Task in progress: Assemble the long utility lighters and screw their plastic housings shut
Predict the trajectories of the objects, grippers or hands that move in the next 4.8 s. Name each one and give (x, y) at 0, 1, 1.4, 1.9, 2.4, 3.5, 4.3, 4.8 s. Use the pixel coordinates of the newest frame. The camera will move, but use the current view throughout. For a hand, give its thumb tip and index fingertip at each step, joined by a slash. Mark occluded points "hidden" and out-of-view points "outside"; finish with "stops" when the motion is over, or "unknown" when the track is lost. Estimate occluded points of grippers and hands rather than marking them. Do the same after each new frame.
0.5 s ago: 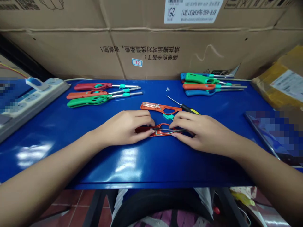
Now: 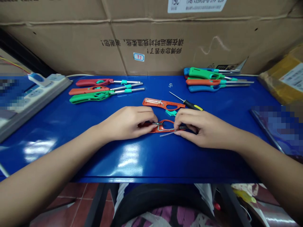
teal plastic trigger: (171, 113) (172, 115) (172, 114) (170, 117) (165, 117) (166, 124) (164, 121) (164, 128)
left hand: (155, 127)/(156, 126) (154, 128)/(155, 127) (154, 128)/(156, 127) (159, 127)/(161, 119) (163, 118)/(159, 124) (156, 128)/(158, 123) (164, 129)/(162, 128) (159, 130)/(163, 127)
right hand: (178, 132)/(178, 132) (181, 116)/(176, 114) (180, 114)/(179, 116) (175, 113)/(177, 119) (172, 118)/(172, 120) (176, 121)/(174, 123) (174, 128)/(172, 127) (174, 125)/(169, 124)

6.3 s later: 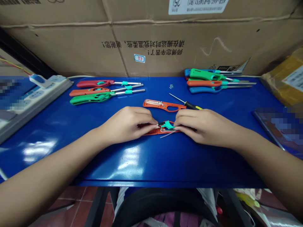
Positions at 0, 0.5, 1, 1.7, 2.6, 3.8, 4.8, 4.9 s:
left hand: (157, 127)/(157, 129) (157, 128)/(158, 128) (157, 130)/(160, 127) (158, 127)/(159, 125) (159, 130)/(160, 127) (158, 129)/(163, 129) (159, 129)/(165, 129) (159, 130)/(167, 129)

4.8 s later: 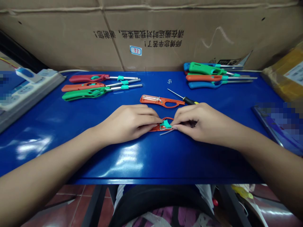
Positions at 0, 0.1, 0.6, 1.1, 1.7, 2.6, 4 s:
clear gas cartridge: (151, 98) (151, 98) (151, 98) (150, 98) (150, 101) (150, 122) (151, 123)
left hand: (157, 126)/(162, 125) (156, 126)/(165, 126) (158, 135)/(168, 132) (145, 102)/(148, 97) (148, 104)/(149, 100) (151, 126)/(153, 124) (151, 127)/(154, 126)
right hand: (175, 126)/(174, 132) (175, 126)/(174, 131) (176, 126)/(174, 130) (170, 131)/(168, 126) (170, 134)/(171, 134) (166, 126)/(170, 123) (168, 126)/(170, 127)

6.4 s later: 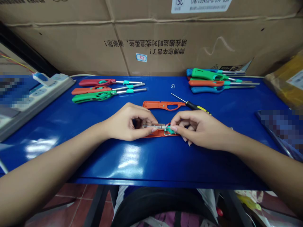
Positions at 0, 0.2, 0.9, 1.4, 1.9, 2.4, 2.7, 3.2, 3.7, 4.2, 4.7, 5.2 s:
orange lighter body with metal nozzle: (161, 133) (161, 133) (161, 133) (161, 133) (161, 133) (161, 133) (161, 133) (161, 133) (161, 133) (162, 128) stops
right hand: (172, 129)/(173, 131) (172, 129)/(173, 131) (172, 129)/(173, 131) (171, 129)/(171, 130) (170, 127)/(171, 127) (170, 127)/(170, 128) (171, 127)/(171, 127) (171, 126)/(171, 128) (170, 124)/(170, 126) (173, 123)/(171, 121) (174, 136)/(162, 127) (176, 128)/(164, 118)

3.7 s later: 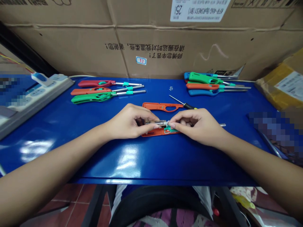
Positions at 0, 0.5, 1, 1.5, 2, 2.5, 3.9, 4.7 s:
orange lighter body with metal nozzle: (162, 132) (162, 129) (162, 128) (161, 127) (165, 125) stops
left hand: (158, 127)/(162, 125) (155, 132)/(158, 131) (153, 129)/(155, 129) (152, 128)/(154, 128) (154, 129)/(170, 126) (156, 128)/(169, 128) (153, 126)/(162, 123) (153, 127)/(159, 122)
right hand: (169, 125)/(169, 127) (172, 124)/(170, 122) (173, 136)/(161, 128) (175, 128)/(163, 119) (189, 125)/(186, 128) (185, 126)/(184, 125) (184, 124)/(187, 123) (184, 110)/(181, 111)

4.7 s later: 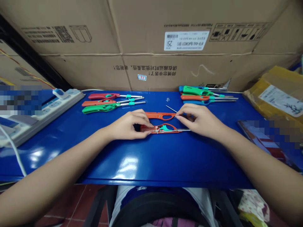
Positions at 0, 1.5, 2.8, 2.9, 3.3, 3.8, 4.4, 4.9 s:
orange housing cover half: (160, 115) (160, 119) (162, 129) (162, 129) (162, 130) (162, 126) (161, 123) (161, 127)
left hand: (150, 133)/(156, 129) (149, 126)/(154, 114) (153, 136)/(157, 128) (153, 135)/(157, 127) (153, 136)/(157, 128) (152, 131)/(154, 127) (153, 115)/(159, 118) (155, 134)/(161, 129)
right hand: (177, 118)/(175, 119) (173, 117)/(170, 115) (172, 134)/(171, 128) (172, 134)/(170, 127) (170, 135)/(171, 128) (171, 131)/(171, 128) (171, 130)/(165, 116) (167, 132)/(162, 125)

